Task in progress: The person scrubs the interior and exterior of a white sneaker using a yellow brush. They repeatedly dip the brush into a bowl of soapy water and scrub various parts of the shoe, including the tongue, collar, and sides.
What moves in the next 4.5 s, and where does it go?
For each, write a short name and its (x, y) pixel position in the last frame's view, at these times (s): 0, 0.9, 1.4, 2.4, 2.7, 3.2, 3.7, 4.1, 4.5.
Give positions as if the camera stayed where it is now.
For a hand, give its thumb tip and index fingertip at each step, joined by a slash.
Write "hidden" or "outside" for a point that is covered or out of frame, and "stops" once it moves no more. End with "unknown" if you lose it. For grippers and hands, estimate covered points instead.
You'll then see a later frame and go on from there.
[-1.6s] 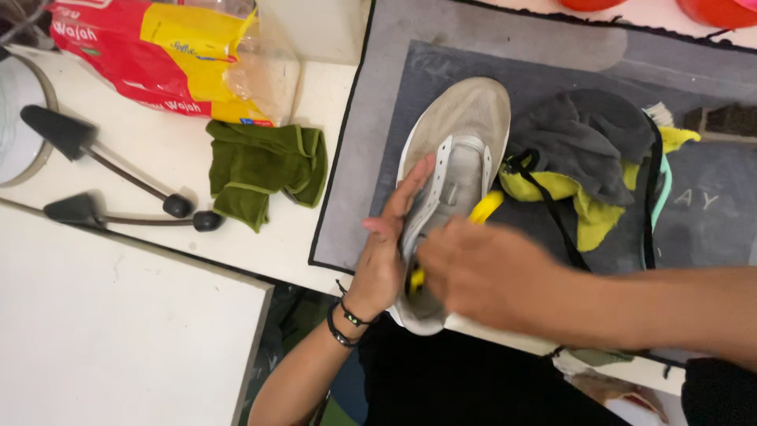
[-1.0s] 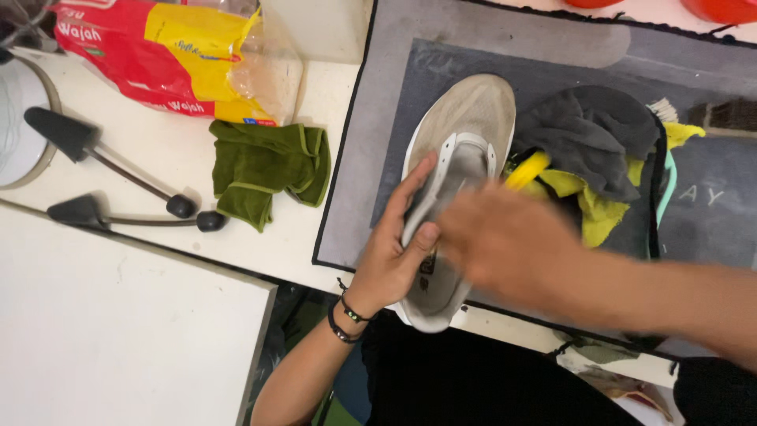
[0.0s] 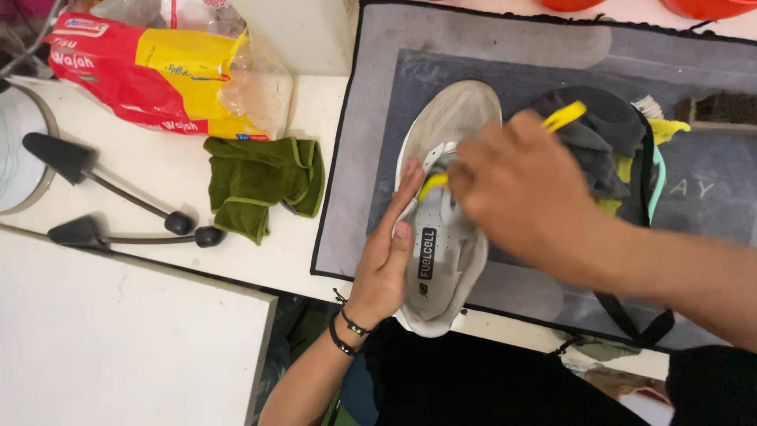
white sneaker: (444, 207) (438, 204) (438, 215) (410, 212) (396, 217) (402, 213) (408, 208) (406, 208) (414, 202)
yellow brush with black bristles: (497, 151) (450, 222) (569, 65) outside (546, 130) (434, 217) (455, 221) (451, 213) (433, 254)
left hand: (403, 230)/(422, 175) (391, 233)/(414, 174) (342, 243)/(389, 177) (350, 273)/(350, 248) (392, 335)/(344, 254) (404, 322)/(354, 251) (405, 321)/(365, 244) (397, 321)/(361, 242) (403, 319)/(363, 242)
right hand: (468, 185)/(474, 205) (433, 257)/(439, 258) (573, 83)/(561, 79) outside (575, 120)/(577, 129) (422, 252)/(422, 239) (423, 260)/(441, 271) (440, 237)/(428, 255) (423, 268)/(426, 280)

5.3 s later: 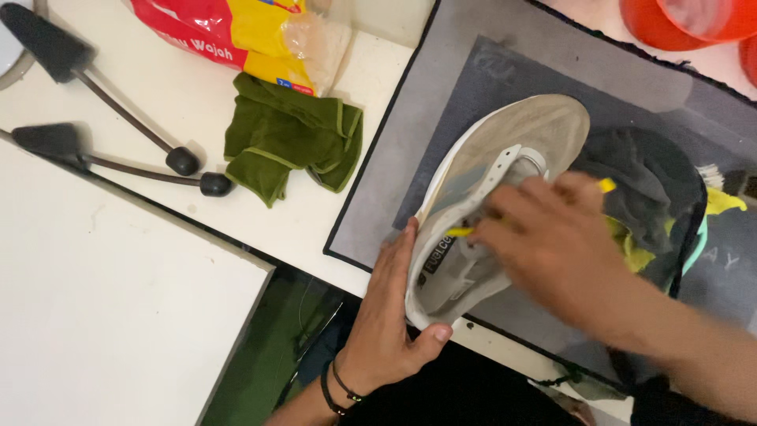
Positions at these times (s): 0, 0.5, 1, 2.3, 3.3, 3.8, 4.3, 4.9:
white sneaker: (487, 204) (492, 208) (492, 210) (504, 215) (455, 290) (444, 278) (464, 270) (466, 268)
yellow brush with black bristles: (520, 213) (513, 262) (527, 195) (572, 263) (721, 219) (539, 209) (524, 168) (600, 130)
left hand: (444, 323)/(408, 224) (472, 370)/(410, 228) (472, 323)/(416, 229) (466, 334)/(412, 231) (424, 244)/(389, 259) (405, 265)/(410, 259) (420, 267)/(430, 259) (422, 274)/(430, 263)
right hand: (491, 243)/(470, 249) (478, 317)/(503, 322) (526, 230)/(510, 233) (568, 252)/(594, 268) (725, 226)/(729, 218) (520, 222)/(536, 207) (491, 212)/(508, 192) (602, 137)/(625, 115)

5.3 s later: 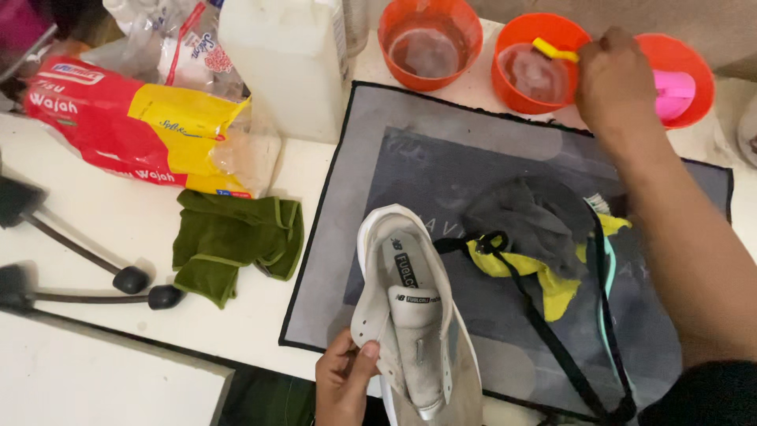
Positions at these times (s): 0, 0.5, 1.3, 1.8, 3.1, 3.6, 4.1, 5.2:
white sneaker: (416, 322) (429, 324) (427, 325) (426, 326) (428, 327) (430, 329) (429, 336) (426, 335)
yellow brush with black bristles: (575, 57) (590, 53) (423, 269) (426, 264) (437, 245) (428, 264) (417, 292) (437, 225)
left hand: (372, 343)/(383, 335) (386, 346)/(397, 329) (393, 355)/(399, 336) (394, 355)/(398, 338) (391, 353)/(400, 349) (390, 352)/(402, 347) (393, 352)/(397, 361) (398, 362)/(400, 340)
right hand: (598, 79)/(594, 68) (614, 65)/(610, 52) (404, 309)/(429, 280) (413, 309)/(433, 280) (413, 281)/(444, 262) (411, 296)/(438, 275) (401, 316)/(418, 300) (410, 277)/(433, 259)

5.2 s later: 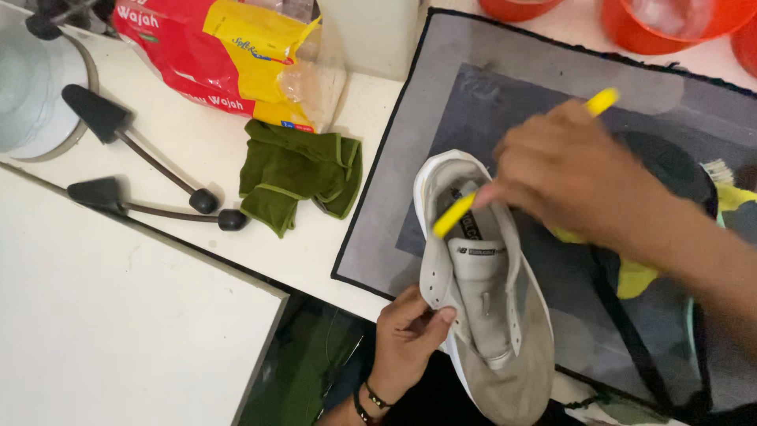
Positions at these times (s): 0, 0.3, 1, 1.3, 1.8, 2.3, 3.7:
white sneaker: (483, 286) (485, 296) (487, 295) (485, 287) (488, 296) (487, 292) (459, 286)
yellow brush with black bristles: (516, 168) (545, 185) (527, 132) (512, 170) (509, 205) (632, 95) (558, 265)
left hand: (450, 309)/(454, 288) (443, 304)/(422, 240) (474, 269)/(433, 194) (472, 268)/(431, 193) (481, 271)/(436, 199) (479, 274)/(433, 200) (484, 315)/(462, 268)
right hand: (476, 223)/(506, 206) (527, 208)/(515, 214) (516, 185)/(502, 193) (497, 195)/(517, 214) (485, 222)/(505, 206) (610, 102)/(646, 124) (622, 272)/(582, 262)

